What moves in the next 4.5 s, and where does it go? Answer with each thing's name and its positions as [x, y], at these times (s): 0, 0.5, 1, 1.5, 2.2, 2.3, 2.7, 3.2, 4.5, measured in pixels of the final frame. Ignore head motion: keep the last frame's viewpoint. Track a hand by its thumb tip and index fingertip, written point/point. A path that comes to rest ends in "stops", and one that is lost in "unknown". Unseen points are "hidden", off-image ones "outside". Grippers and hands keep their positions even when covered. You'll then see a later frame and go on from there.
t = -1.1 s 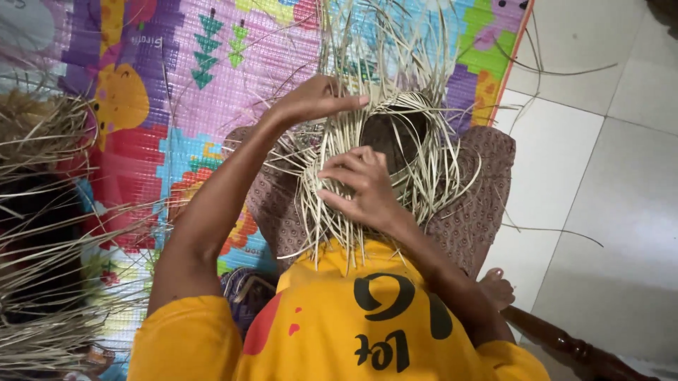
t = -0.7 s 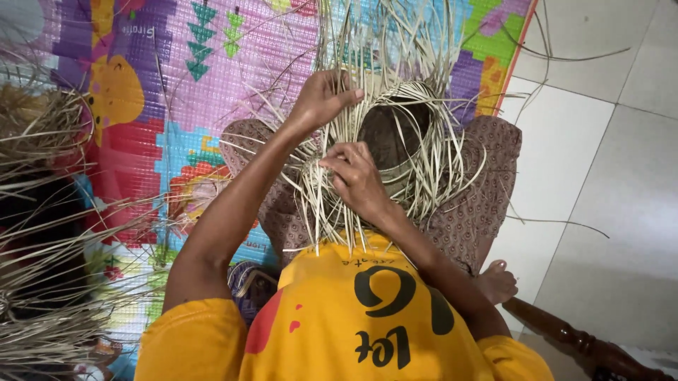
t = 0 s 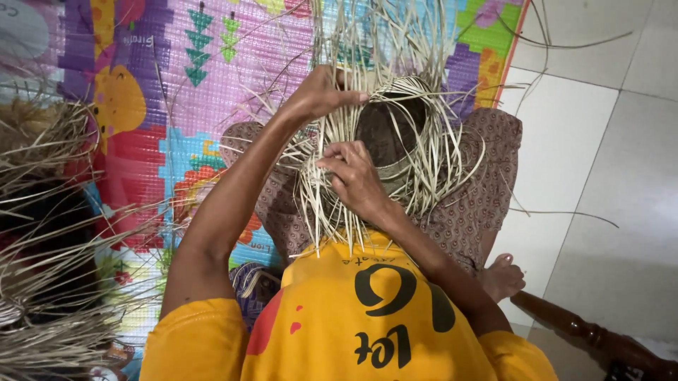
partly woven straw basket: [379, 143] [381, 141] [376, 138] [375, 135] [376, 135] [375, 136] [377, 138] [375, 139] [380, 161]
left hand: [366, 97]/[347, 86] [364, 100]/[351, 86] [369, 83]/[358, 96] [367, 91]/[350, 81] [367, 97]/[348, 64] [367, 97]/[345, 63] [368, 96]/[353, 69] [375, 96]/[352, 64] [310, 73]/[307, 77]
right hand: [339, 170]/[319, 163] [337, 169]/[320, 162] [388, 89]/[396, 77] [369, 74]/[380, 77] [381, 81]/[384, 77] [381, 82]/[388, 79] [382, 53]/[389, 59] [395, 95]/[399, 102] [509, 137]/[510, 134]

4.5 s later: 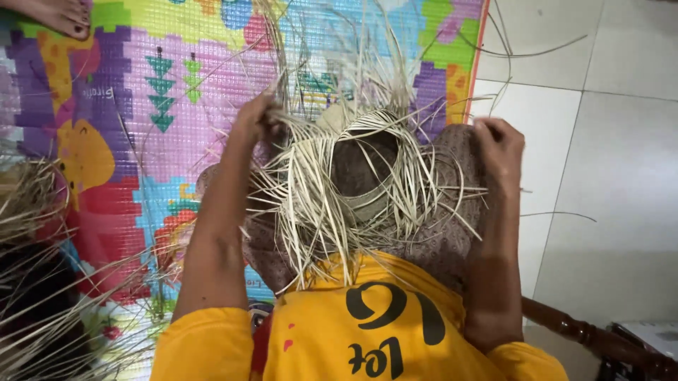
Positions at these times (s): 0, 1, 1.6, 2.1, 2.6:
partly woven straw basket: [355, 171] [370, 162] stops
left hand: [277, 98]/[275, 102] [225, 129]/[211, 127] [232, 135]/[216, 125] [260, 131]/[259, 138] [270, 127]/[269, 131]
right hand: [468, 132]/[469, 129] [498, 216]/[485, 229] [573, 177]/[570, 166] [501, 179]/[512, 170] [560, 177]/[554, 175]

